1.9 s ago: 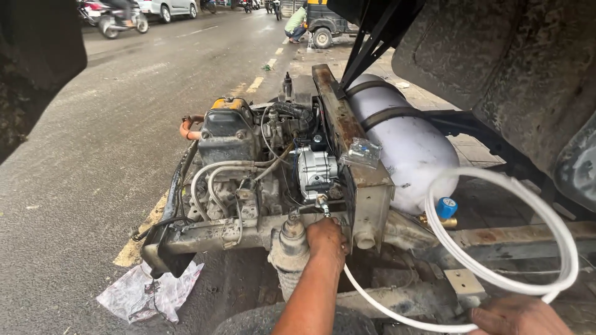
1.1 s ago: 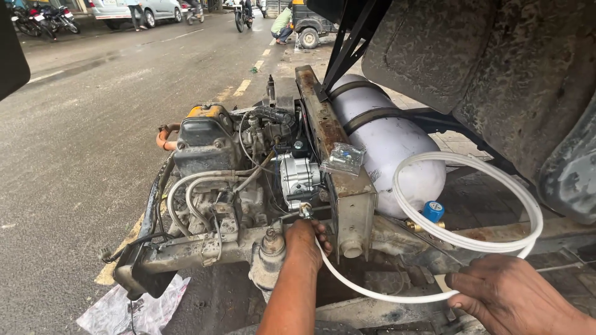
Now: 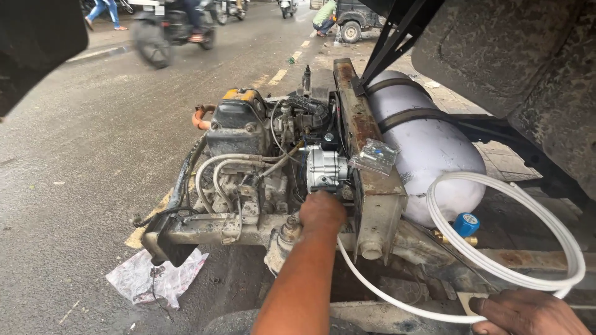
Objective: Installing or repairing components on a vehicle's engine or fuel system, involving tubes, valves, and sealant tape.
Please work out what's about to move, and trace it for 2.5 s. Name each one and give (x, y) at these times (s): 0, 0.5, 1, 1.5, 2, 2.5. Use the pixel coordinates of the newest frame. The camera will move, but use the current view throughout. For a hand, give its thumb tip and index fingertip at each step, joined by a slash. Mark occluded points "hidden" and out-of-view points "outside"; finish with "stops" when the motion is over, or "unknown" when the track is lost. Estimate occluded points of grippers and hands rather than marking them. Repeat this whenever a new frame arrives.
coiled white tube with metal end fitting: (498, 272) (494, 276) (497, 281) (493, 285) (484, 286) (479, 298)
right hand: (484, 328)/(477, 306) (477, 332)/(478, 317) outside/(475, 321) outside/(477, 334) outside/(465, 329) outside

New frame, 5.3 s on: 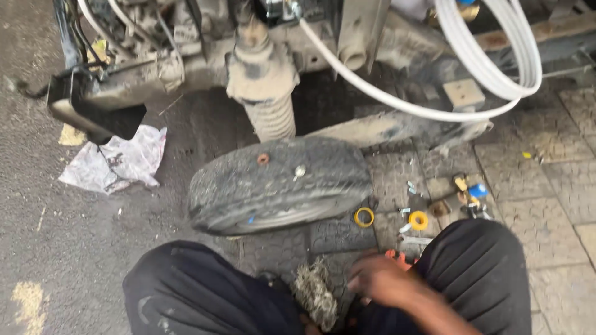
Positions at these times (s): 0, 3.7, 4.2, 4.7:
right hand: (360, 290)/(358, 280) (445, 257)/(448, 248) unknown

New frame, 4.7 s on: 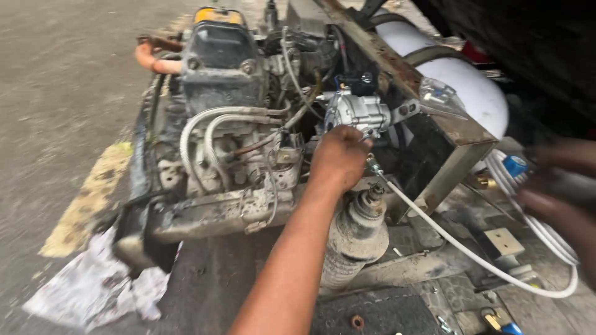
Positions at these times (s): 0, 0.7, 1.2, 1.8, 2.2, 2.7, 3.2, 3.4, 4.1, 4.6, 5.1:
small steel wrench: hidden (363, 146) (392, 130) (366, 141) (409, 158) (407, 148) (388, 159) (408, 162) (406, 158) (419, 170) (413, 158)
left hand: (370, 141)/(361, 136) (367, 172)/(352, 155) (367, 170)/(366, 161) (372, 172)/(360, 166) (372, 168)/(375, 156) (376, 167)/(379, 156) (373, 170)/(379, 160) (374, 169)/(378, 159) stops
right hand: (496, 179)/(494, 152) (359, 155)/(362, 142) (383, 122)/(394, 121) (355, 154)/(369, 146) (412, 152)/(418, 157) (407, 148)/(415, 145) (382, 169)/(388, 153) (412, 162)/(417, 160) (404, 161)/(414, 152) (460, 166)/(449, 178) (415, 162)/(426, 153)

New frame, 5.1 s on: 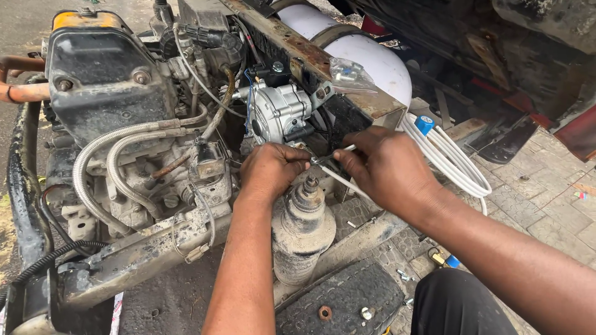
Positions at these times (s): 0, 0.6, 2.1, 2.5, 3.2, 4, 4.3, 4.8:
small steel wrench: (335, 154) (340, 152) hidden (321, 130) hidden hidden (321, 131) (321, 129)
left hand: (308, 166)/(308, 156) (305, 164)/(306, 154) (307, 156)/(287, 147) (307, 164)/(306, 150) (303, 172)/(294, 158) (302, 166)/(292, 155) (307, 166)/(305, 152) (309, 166)/(296, 160)
right hand: (338, 158)/(346, 145) (348, 157)/(355, 153) (292, 169)/(297, 154) (338, 119)/(332, 106) (289, 165)/(264, 161) (277, 161)/(264, 156) (335, 111)/(328, 105) (299, 139)/(280, 136)

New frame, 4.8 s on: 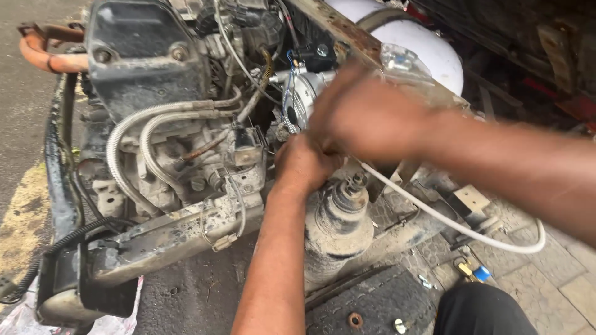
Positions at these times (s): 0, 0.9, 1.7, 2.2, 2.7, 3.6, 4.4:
left hand: (343, 160)/(329, 152) (352, 159)/(348, 149) (342, 158)/(335, 146) (347, 164)/(336, 149) (338, 156)/(335, 153) (348, 164)/(330, 146) (345, 162)/(332, 142)
right hand: (340, 131)/(320, 125) (377, 99)/(369, 90) (335, 149)/(313, 144) (354, 140)/(344, 133) (340, 127)/(319, 125) (326, 152)/(312, 144) (330, 135)/(318, 131)

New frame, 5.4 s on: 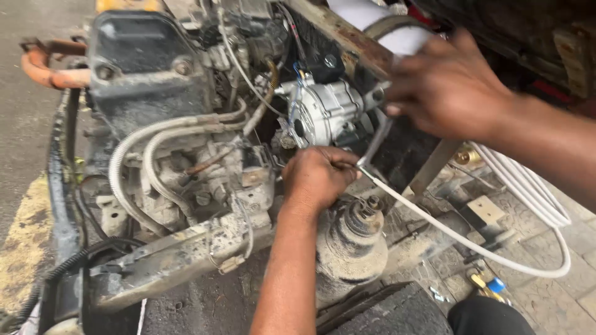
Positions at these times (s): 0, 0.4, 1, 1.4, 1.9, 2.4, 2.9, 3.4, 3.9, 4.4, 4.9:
small steel wrench: (377, 140) (376, 140) (373, 141) (371, 141) (371, 141) (371, 141) (368, 143) (364, 145) (367, 144) (369, 144) (372, 144)
left hand: (358, 175)/(355, 163) (357, 178)/(343, 163) (346, 173)/(339, 158) (354, 172)/(350, 161) (344, 176)/(334, 166) (354, 173)/(350, 159) (349, 175)/(336, 163) (350, 173)/(348, 162) (350, 163)/(341, 168) (354, 175)/(348, 170) (357, 175)/(353, 162)
right hand: (391, 121)/(387, 115) (339, 164)/(321, 158) (336, 159)/(316, 152) (381, 130)/(375, 118) (336, 156)/(313, 155) (393, 113)/(381, 102) (337, 176)/(324, 162) (368, 128)/(362, 115) (370, 152)/(359, 147) (350, 146)/(333, 139) (377, 136)/(376, 127)

